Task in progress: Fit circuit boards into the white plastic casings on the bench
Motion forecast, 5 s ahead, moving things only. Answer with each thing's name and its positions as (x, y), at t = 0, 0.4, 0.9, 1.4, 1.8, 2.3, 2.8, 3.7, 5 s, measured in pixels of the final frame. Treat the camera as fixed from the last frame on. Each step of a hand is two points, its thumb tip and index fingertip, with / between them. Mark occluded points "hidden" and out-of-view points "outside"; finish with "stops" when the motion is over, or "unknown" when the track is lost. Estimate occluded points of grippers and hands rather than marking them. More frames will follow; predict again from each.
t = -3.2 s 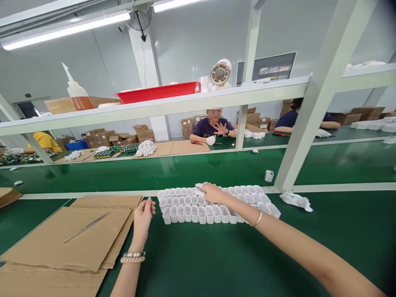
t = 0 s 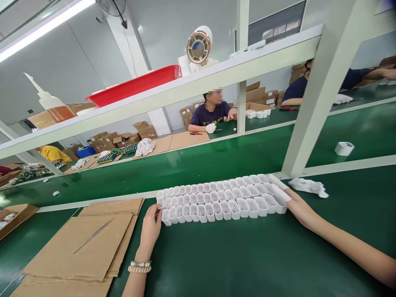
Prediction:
white plastic casing: (160, 202) (160, 202) (160, 202) (149, 202) (154, 207) (156, 207) (156, 207) (151, 207) (151, 208)
left hand: (162, 210)/(163, 207) (162, 211)/(164, 207) (161, 212)/(164, 207) (149, 205)/(148, 205) (153, 206)/(153, 206) (153, 202)/(149, 199) (153, 203)/(157, 202) (149, 202)/(151, 204) (148, 203)/(150, 206)
right hand: (273, 190)/(268, 183) (272, 191)/(268, 183) (272, 190)/(268, 182) (274, 195)/(270, 180) (213, 246)/(204, 233) (228, 226)/(218, 214) (279, 182)/(271, 178) (275, 185)/(268, 179) (276, 185)/(268, 179)

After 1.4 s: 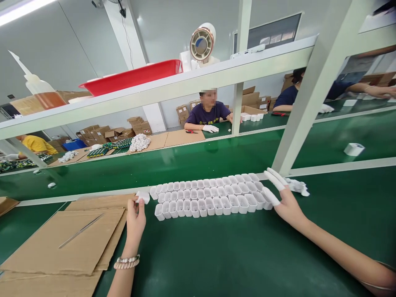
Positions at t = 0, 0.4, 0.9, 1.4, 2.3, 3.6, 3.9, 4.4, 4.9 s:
white plastic casing: (143, 196) (147, 202) (149, 203) (149, 202) (144, 202) (144, 203) (143, 203) (131, 195) (139, 196)
left hand: (143, 200)/(142, 200) (147, 200)/(146, 201) (147, 197)/(142, 194) (147, 198)/(151, 198) (143, 197)/(145, 199) (141, 198)/(143, 201) (141, 198)/(143, 201) (139, 188)/(140, 191) (146, 188)/(148, 189)
right hand: (262, 193)/(260, 179) (205, 238)/(197, 227) (220, 219)/(211, 208) (268, 181)/(260, 177) (264, 183)/(258, 178) stops

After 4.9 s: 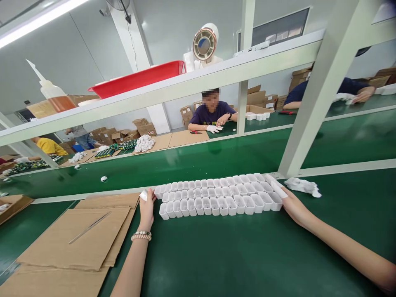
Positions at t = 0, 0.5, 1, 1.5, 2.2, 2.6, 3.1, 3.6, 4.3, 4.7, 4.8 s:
white plastic casing: (144, 196) (144, 196) (143, 196) (154, 196) (153, 194) (178, 189) (184, 184) (184, 185) (212, 181) (213, 182) (209, 178)
left hand: (151, 188)/(153, 189) (150, 188)/(153, 190) (150, 189)/(150, 191) (162, 192)/(159, 196) (163, 192)/(161, 193) (181, 191)/(179, 186) (190, 187)/(186, 184) (191, 188)/(186, 185) (220, 183)/(213, 181) (221, 184)/(216, 183) (216, 179)/(213, 176)
right hand: (271, 184)/(265, 180) (272, 184)/(265, 178) (271, 184)/(264, 178) (273, 183)/(265, 178) (247, 178)/(243, 167) (194, 187)/(195, 179) (196, 190)/(198, 185) (195, 191)/(197, 185) (231, 190)/(234, 185) (232, 186)/(231, 180) (234, 179)/(230, 171)

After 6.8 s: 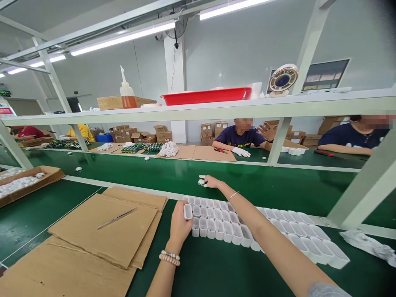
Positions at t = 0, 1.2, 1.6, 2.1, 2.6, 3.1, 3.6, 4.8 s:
white plastic casing: (188, 211) (246, 258) (245, 257) (243, 256) (243, 252) (247, 256) (249, 259) (262, 199)
circuit board with white round cap: (202, 181) (319, 256) (301, 248) (297, 244) (299, 241) (288, 250) (285, 254) hidden
left hand: (188, 213)/(190, 208) (266, 288)/(252, 268) (265, 288)/(251, 268) (263, 283)/(254, 264) (259, 266)/(254, 262) (258, 263)/(253, 263) (260, 268)/(251, 265) (195, 201)/(200, 209)
right hand: (200, 184)/(200, 181) (278, 278)/(259, 250) (276, 273)/(258, 249) (272, 270)/(255, 243) (273, 271)/(255, 240) (269, 282)/(254, 261) (264, 285)/(261, 274) (258, 196)/(258, 192)

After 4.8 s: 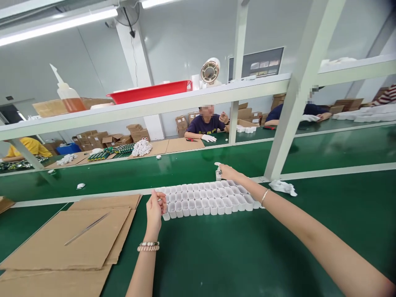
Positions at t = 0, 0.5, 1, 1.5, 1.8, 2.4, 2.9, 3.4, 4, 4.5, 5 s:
white plastic casing: (218, 174) (291, 161) stops
left hand: (156, 190)/(164, 196) (158, 192)/(166, 201) (178, 199)/(178, 204) (179, 199)/(179, 204) (176, 198)/(177, 203) (148, 196)/(156, 197) (153, 195)/(163, 195) (156, 195)/(166, 195) (156, 196)/(164, 195) (163, 193)/(172, 193) (191, 199)/(204, 213)
right hand: (215, 173)/(216, 169) (257, 187)/(253, 177) (247, 208)/(240, 188) (243, 227)/(230, 210) (245, 222)/(234, 207) (263, 181)/(253, 176) (259, 184)/(251, 182) stops

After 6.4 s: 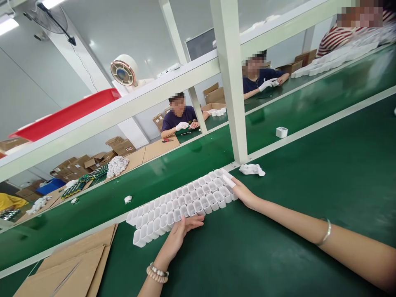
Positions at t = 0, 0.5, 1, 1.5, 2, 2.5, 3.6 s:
white plastic casing: (131, 218) (131, 218) (131, 218) (126, 221) (90, 217) (100, 221) (123, 228)
left hand: (185, 214)/(204, 226) (195, 212)/(212, 223) (125, 218)/(123, 207) (128, 225)/(127, 216) (92, 224)/(89, 212) (94, 229)/(98, 209) (116, 234)/(120, 212)
right hand: (222, 177)/(218, 173) (222, 177)/(219, 173) (224, 178)/(223, 167) (150, 192)/(146, 185) (144, 193)/(146, 192) (131, 213)/(116, 195) (130, 231)/(112, 212)

